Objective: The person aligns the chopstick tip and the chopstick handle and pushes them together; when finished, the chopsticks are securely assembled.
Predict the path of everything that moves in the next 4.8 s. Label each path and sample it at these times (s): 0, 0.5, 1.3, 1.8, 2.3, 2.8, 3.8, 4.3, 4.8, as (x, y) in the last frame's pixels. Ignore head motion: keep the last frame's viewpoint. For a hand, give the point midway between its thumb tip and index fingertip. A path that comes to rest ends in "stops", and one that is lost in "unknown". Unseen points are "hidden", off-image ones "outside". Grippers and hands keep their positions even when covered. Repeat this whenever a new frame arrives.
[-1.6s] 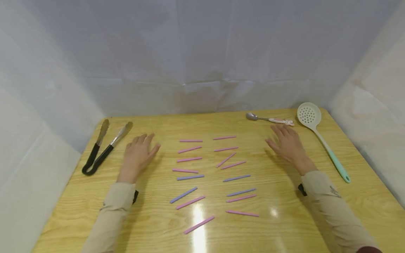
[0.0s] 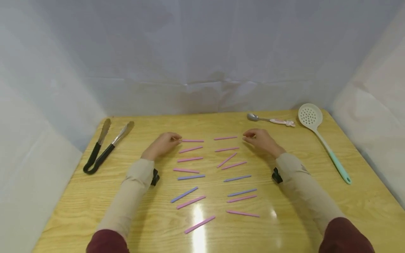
pink chopstick handle: (192, 141) (193, 141) (193, 142) (194, 141) (196, 138) (196, 138) (197, 138) stops
left hand: (177, 139) (183, 141) (185, 142) (186, 141) (189, 139) (188, 139) (189, 138) stops
right hand: (237, 136) (229, 138) (224, 138) (222, 138) (219, 138) stops

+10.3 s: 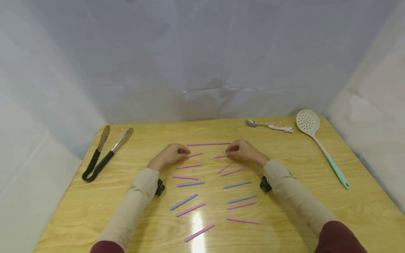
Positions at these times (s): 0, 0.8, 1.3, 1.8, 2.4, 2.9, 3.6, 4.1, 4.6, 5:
pink chopstick handle: (191, 156) (191, 155) (192, 155) (195, 153) (197, 152) (198, 152) (196, 153) (197, 153) (198, 151) (198, 149)
pink chopstick tip: (225, 156) (225, 155) (225, 155) (222, 150) (220, 150) (220, 151) (218, 152) (218, 151) stops
left hand: (184, 153) (185, 155) (186, 155) (189, 153) (191, 152) (191, 152) (190, 153) (191, 152) stops
right hand: (221, 152) (222, 154) (221, 154) (218, 151) (216, 150) (217, 151) (216, 152) (215, 152) (215, 150) (214, 148)

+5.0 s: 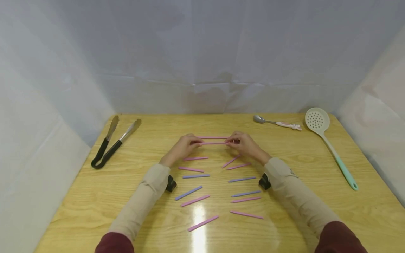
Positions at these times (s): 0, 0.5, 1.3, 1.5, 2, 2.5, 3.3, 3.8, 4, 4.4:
pink chopstick handle: (196, 159) (196, 159) (196, 159) (196, 159) (196, 159) (196, 159) (195, 159) (199, 157) (201, 154) (203, 154)
pink chopstick tip: (231, 161) (231, 161) (231, 161) (231, 161) (231, 161) (231, 161) (231, 162) (229, 156) (227, 154) (225, 153)
left hand: (198, 143) (198, 142) (196, 143) (196, 143) (196, 143) (194, 141) (189, 157) (193, 156) (194, 154) (196, 154)
right hand: (220, 143) (220, 142) (220, 142) (220, 142) (220, 142) (222, 141) (226, 160) (225, 155) stops

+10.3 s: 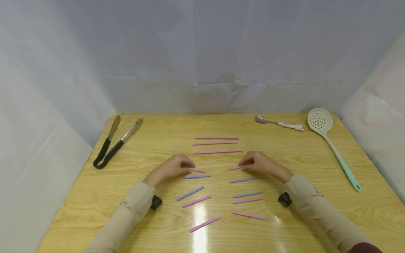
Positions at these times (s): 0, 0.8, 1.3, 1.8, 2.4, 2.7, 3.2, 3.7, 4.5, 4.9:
pink chopstick handle: (194, 170) (200, 166) (204, 163) (206, 163) (206, 163) (206, 163) (206, 162) stops
pink chopstick tip: (239, 167) (233, 166) (227, 164) (228, 164) (227, 162) (226, 162) (225, 161) (226, 158) stops
left hand: (189, 167) (194, 164) (198, 163) (199, 162) (200, 162) (201, 162) (200, 162) (199, 159) stops
right hand: (234, 166) (227, 165) (224, 163) (225, 163) (224, 162) (224, 162) (223, 162) (224, 158) (221, 156) (221, 156)

